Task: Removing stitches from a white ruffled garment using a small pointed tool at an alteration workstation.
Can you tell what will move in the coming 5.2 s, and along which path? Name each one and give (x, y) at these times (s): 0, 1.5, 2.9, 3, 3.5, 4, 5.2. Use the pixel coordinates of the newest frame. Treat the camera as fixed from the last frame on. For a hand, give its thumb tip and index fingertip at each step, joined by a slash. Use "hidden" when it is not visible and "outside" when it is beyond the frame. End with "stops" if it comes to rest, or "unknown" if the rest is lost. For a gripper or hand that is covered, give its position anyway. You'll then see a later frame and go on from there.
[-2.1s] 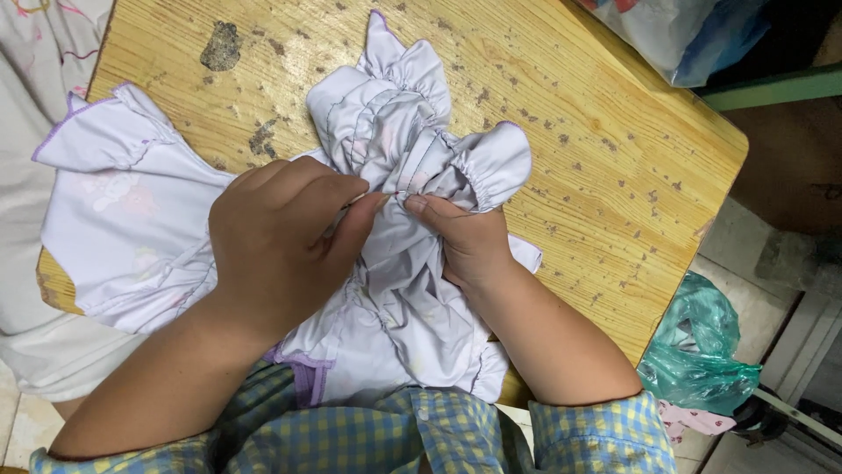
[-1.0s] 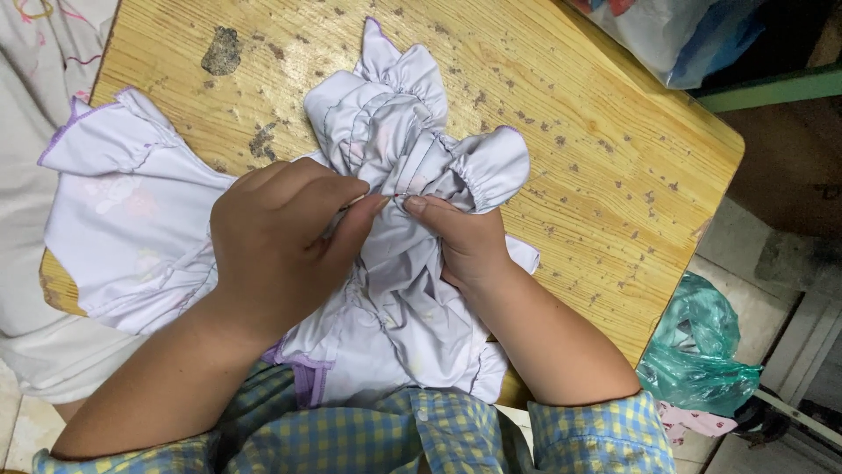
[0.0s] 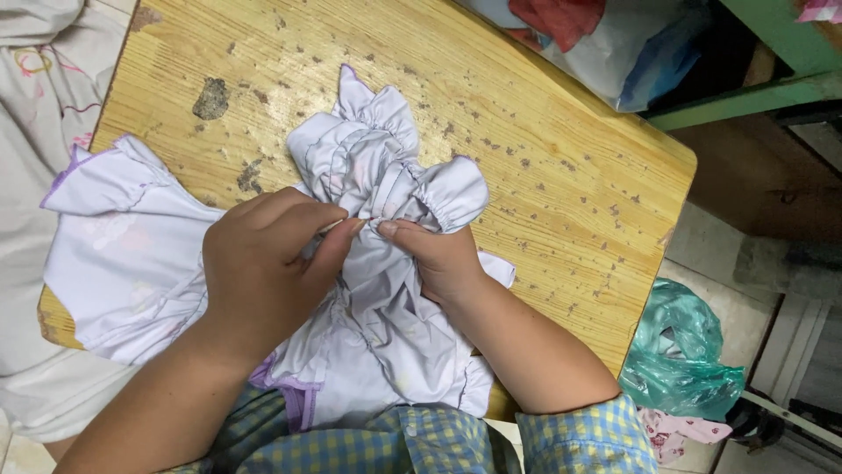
small seam ripper with cream handle: (334, 225) (336, 224) (325, 249) (318, 294) (335, 222) (333, 226) (335, 220)
left hand: (352, 217)/(343, 226) (354, 215)/(341, 225) (367, 253)/(368, 254) (374, 307)/(372, 309) (351, 215)/(340, 227) stops
right hand: (381, 229)/(384, 205) (387, 225)/(393, 213) (385, 225)/(385, 186) (388, 217)/(396, 177) (387, 226)/(390, 201) (385, 227)/(389, 203) (386, 223)/(387, 185)

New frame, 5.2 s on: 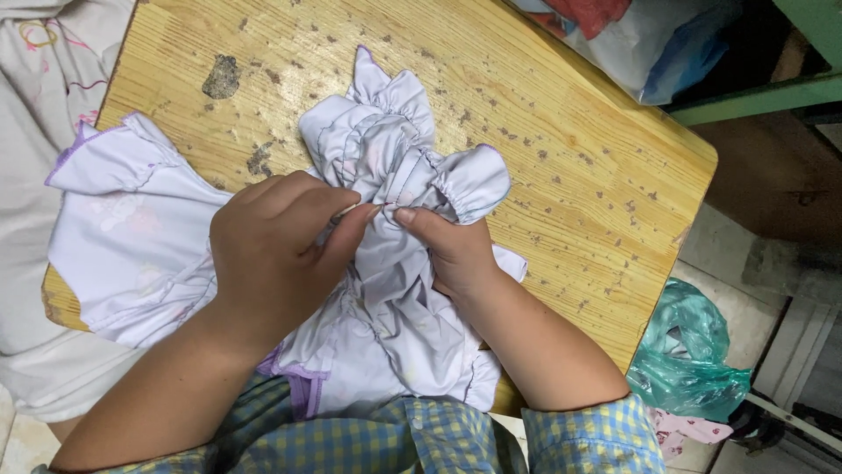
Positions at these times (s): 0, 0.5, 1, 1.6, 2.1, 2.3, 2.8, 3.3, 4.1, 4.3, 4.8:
small seam ripper with cream handle: (349, 209) (346, 209) (345, 220) (337, 249) (331, 223) (341, 216) (350, 213) (351, 212) (303, 264) (347, 211) (348, 211)
left hand: (368, 201)/(354, 210) (367, 202)/(354, 211) (373, 212)/(367, 218) (390, 241)/(381, 238) (371, 224)/(369, 226) (367, 209)/(359, 211) (367, 208)/(354, 215) (367, 208)/(353, 218) (365, 257)/(356, 264) (366, 207)/(352, 214) (369, 206)/(354, 215)
right hand: (399, 214)/(400, 175) (397, 216)/(400, 179) (397, 218)/(399, 183) (398, 217)/(400, 202) (404, 217)/(404, 181) (403, 216)/(403, 175) (403, 218)/(402, 186) (402, 219)/(404, 184) (401, 211)/(408, 166) (399, 214)/(403, 179) (398, 217)/(403, 180)

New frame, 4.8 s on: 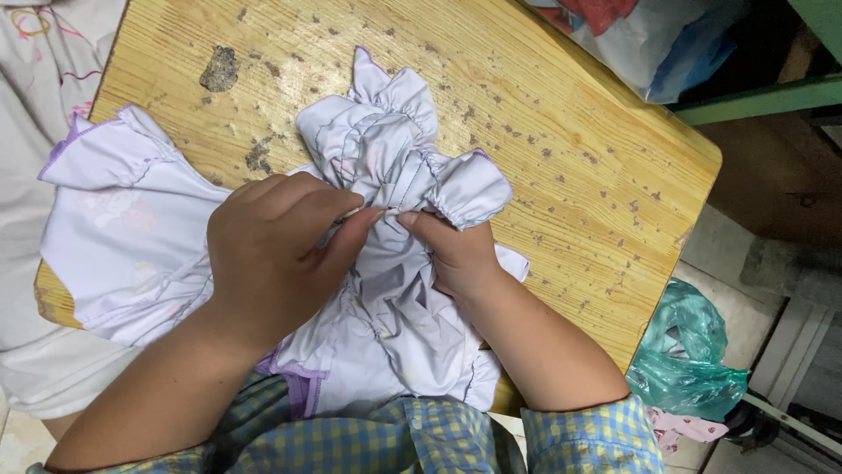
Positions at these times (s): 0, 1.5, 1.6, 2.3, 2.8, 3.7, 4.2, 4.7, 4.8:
white ruffled garment with purple trim: (376, 263) (375, 264) (375, 264) (373, 265) (375, 262) (371, 255) (366, 258) (342, 265) (341, 264)
small seam ripper with cream handle: (353, 211) (353, 212) (352, 212) (342, 221) (317, 221) (282, 257) (255, 222) (257, 113) (284, 110)
left hand: (375, 206)/(358, 214) (371, 207)/(354, 217) (371, 207)/(354, 217) (372, 216)/(365, 221) (365, 224)/(362, 219) (305, 200)/(316, 235) (261, 221)/(271, 177) (311, 123)/(308, 88) (325, 136)/(327, 97)
right hand: (402, 216)/(407, 178) (400, 216)/(411, 186) (399, 216)/(412, 187) (399, 219)/(413, 183) (401, 212)/(416, 177) (584, 137)/(475, 156) (472, 146)/(475, 116) (433, 142)/(408, 120) (440, 144)/(411, 124)

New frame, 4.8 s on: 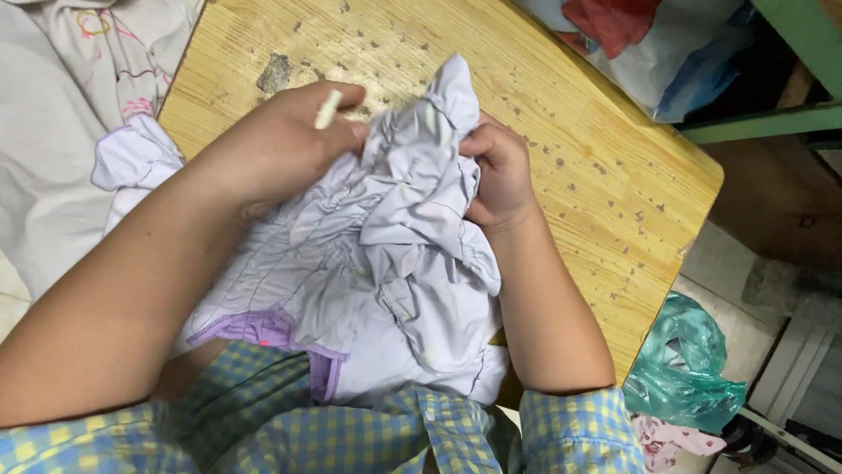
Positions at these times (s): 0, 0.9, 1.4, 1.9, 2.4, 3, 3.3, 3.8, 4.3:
white ruffled garment with purple trim: (368, 250) (373, 241) (377, 242) (370, 240) (370, 239) (380, 244) stops
small seam ripper with cream handle: (328, 109) (336, 149) (357, 162) (338, 88) (339, 93) (386, 173) (367, 166) stops
left hand: (364, 134)/(365, 100) (370, 160)/(377, 127) (389, 174)/(379, 183) (330, 99)/(352, 96) (321, 94)/(343, 79) (384, 166)/(396, 175) (377, 165)/(394, 174) stops
right hand: (463, 146)/(439, 127) (420, 159)/(414, 140) (415, 195)/(412, 163) (437, 179)/(435, 162) (430, 182)/(425, 166) stops

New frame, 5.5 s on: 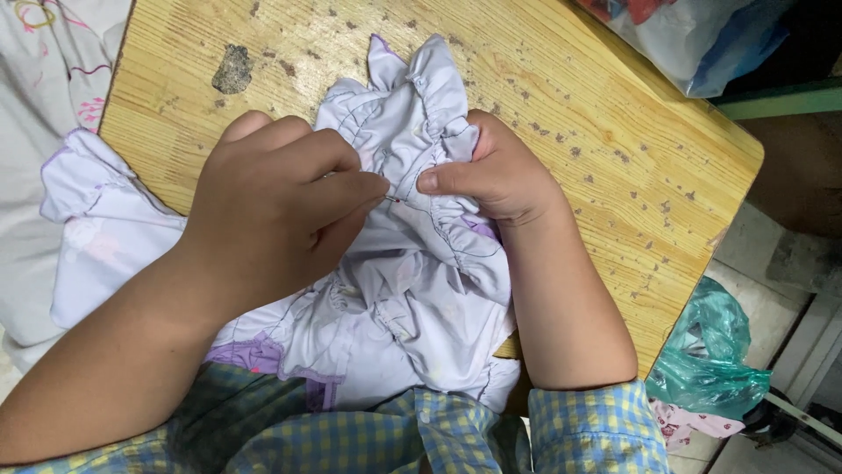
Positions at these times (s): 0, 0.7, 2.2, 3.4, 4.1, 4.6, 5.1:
small seam ripper with cream handle: (384, 196) (290, 217) hidden (377, 184) (379, 185) (378, 185) (288, 244)
left hand: (368, 181)/(373, 199) (363, 239)/(373, 236) (330, 275)/(336, 273) (337, 172)/(337, 207) (339, 172)/(341, 204) (348, 173)/(348, 203) (363, 257)/(376, 256)
right hand: (421, 186)/(418, 168) (413, 189)/(414, 162) (405, 183)/(427, 168) (401, 192)/(417, 177) (401, 190)/(422, 176) (398, 191)/(427, 176) (402, 182)/(430, 166)

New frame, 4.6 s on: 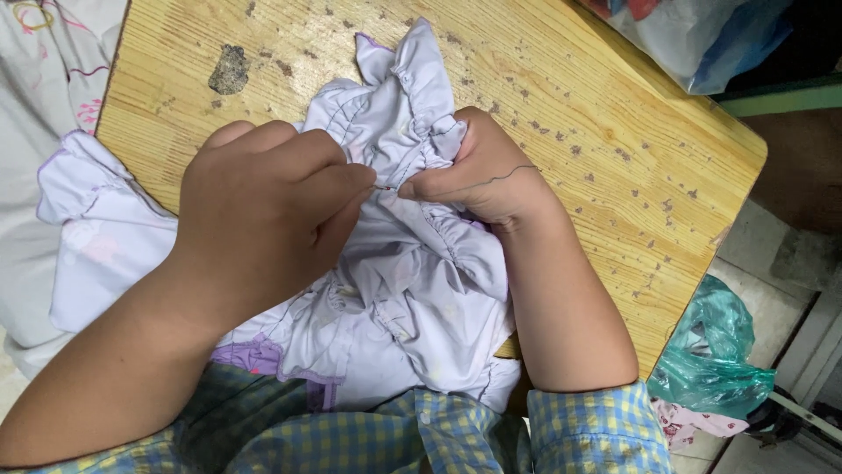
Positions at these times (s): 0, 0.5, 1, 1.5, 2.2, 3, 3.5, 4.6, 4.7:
small seam ripper with cream handle: (378, 187) (287, 248) (377, 176) (378, 180) (375, 176) (374, 170) (376, 173) stops
left hand: (348, 175)/(348, 205) (362, 260)/(375, 259) (358, 164)/(358, 184) (337, 170)/(339, 202) (343, 168)/(351, 191) (354, 164)/(359, 178) (360, 166)/(362, 179) stops
right hand: (398, 192)/(427, 177) (403, 183)/(431, 167) (400, 184)/(421, 172) (399, 186)/(426, 175) (399, 184)/(422, 174) (398, 182)/(421, 172) (399, 182)/(413, 169) stops

